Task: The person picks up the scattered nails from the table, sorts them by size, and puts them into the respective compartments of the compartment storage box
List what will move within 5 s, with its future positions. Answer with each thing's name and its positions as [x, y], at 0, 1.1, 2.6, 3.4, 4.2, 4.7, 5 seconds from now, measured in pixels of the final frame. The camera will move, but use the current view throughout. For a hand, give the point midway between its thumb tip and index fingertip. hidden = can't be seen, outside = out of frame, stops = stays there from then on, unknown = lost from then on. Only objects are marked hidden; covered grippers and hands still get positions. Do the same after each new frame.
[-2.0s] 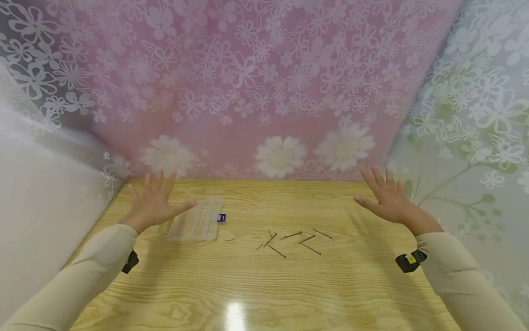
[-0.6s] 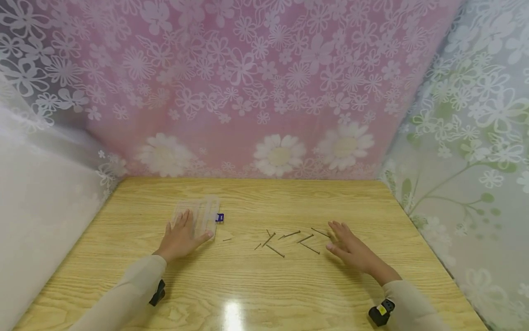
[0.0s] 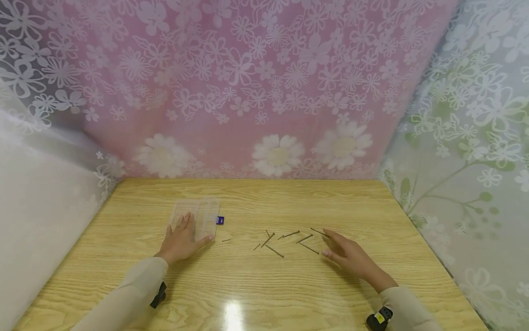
long dark nail: [309, 248] [309, 248] [309, 247] [273, 229] [226, 211] [211, 211] [209, 212]
right hand: [329, 239] [323, 254] [322, 251] [282, 230] [238, 216] [222, 216] [220, 215]

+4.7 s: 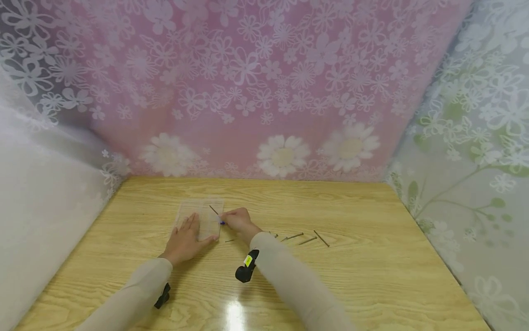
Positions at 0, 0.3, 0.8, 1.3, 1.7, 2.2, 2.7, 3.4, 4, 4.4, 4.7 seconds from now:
long dark nail: [215, 211] [213, 212] [210, 214] [200, 224] stops
right hand: [226, 216] [223, 216] [222, 216] [217, 218] [230, 213] [277, 212] [320, 217] [332, 237] [333, 246] stops

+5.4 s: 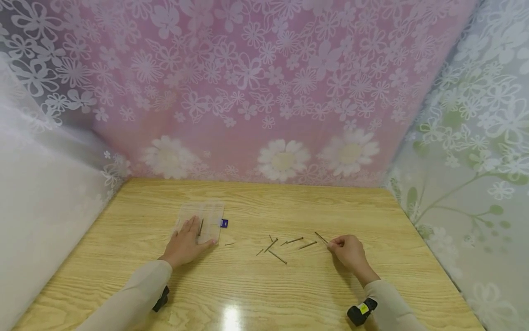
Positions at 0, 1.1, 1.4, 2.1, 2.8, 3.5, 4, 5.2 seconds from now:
long dark nail: [322, 238] [283, 221] [257, 221] [219, 217] [209, 217] [204, 226] stops
right hand: [335, 246] [296, 227] [271, 226] [233, 222] [219, 220] [217, 221] [234, 217] [308, 235]

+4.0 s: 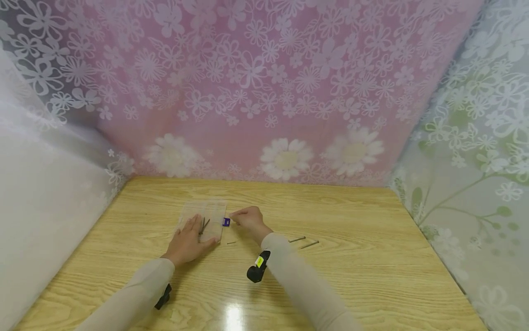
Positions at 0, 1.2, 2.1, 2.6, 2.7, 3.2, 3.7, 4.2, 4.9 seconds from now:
long dark nail: [297, 239] [297, 239] [296, 240] [298, 242] [298, 242] [296, 239] [270, 226] [244, 219] [223, 216]
right hand: [236, 216] [310, 235] [309, 237] [310, 238] [310, 237] [308, 234] [282, 225] [258, 217] [236, 210]

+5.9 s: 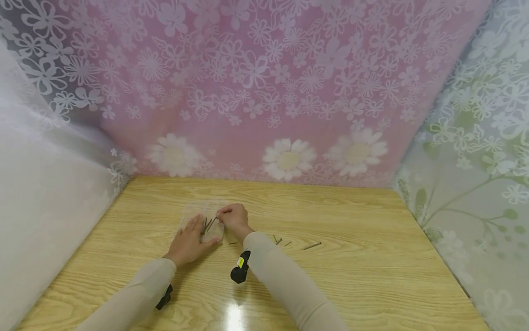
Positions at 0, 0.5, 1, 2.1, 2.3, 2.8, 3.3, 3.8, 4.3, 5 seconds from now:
long dark nail: [279, 241] [279, 241] [279, 241] [279, 241] [279, 241] [275, 246] [276, 246] [275, 247] [268, 240] [247, 220]
right hand: [223, 214] [220, 215] [238, 215] [285, 230] [287, 233] [286, 238] [286, 240] [286, 240] [279, 234] [260, 215]

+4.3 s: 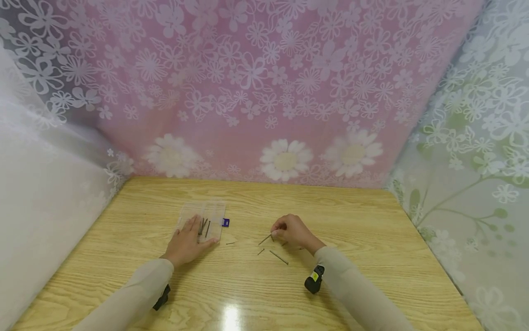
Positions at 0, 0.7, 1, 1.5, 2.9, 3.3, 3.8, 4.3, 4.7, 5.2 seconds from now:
long dark nail: [265, 239] [244, 220] [237, 217] [221, 219] [206, 226] stops
right hand: [277, 233] [258, 215] [249, 212] [235, 211] [216, 217] [224, 216] [243, 224] [265, 235] [282, 244] [290, 260]

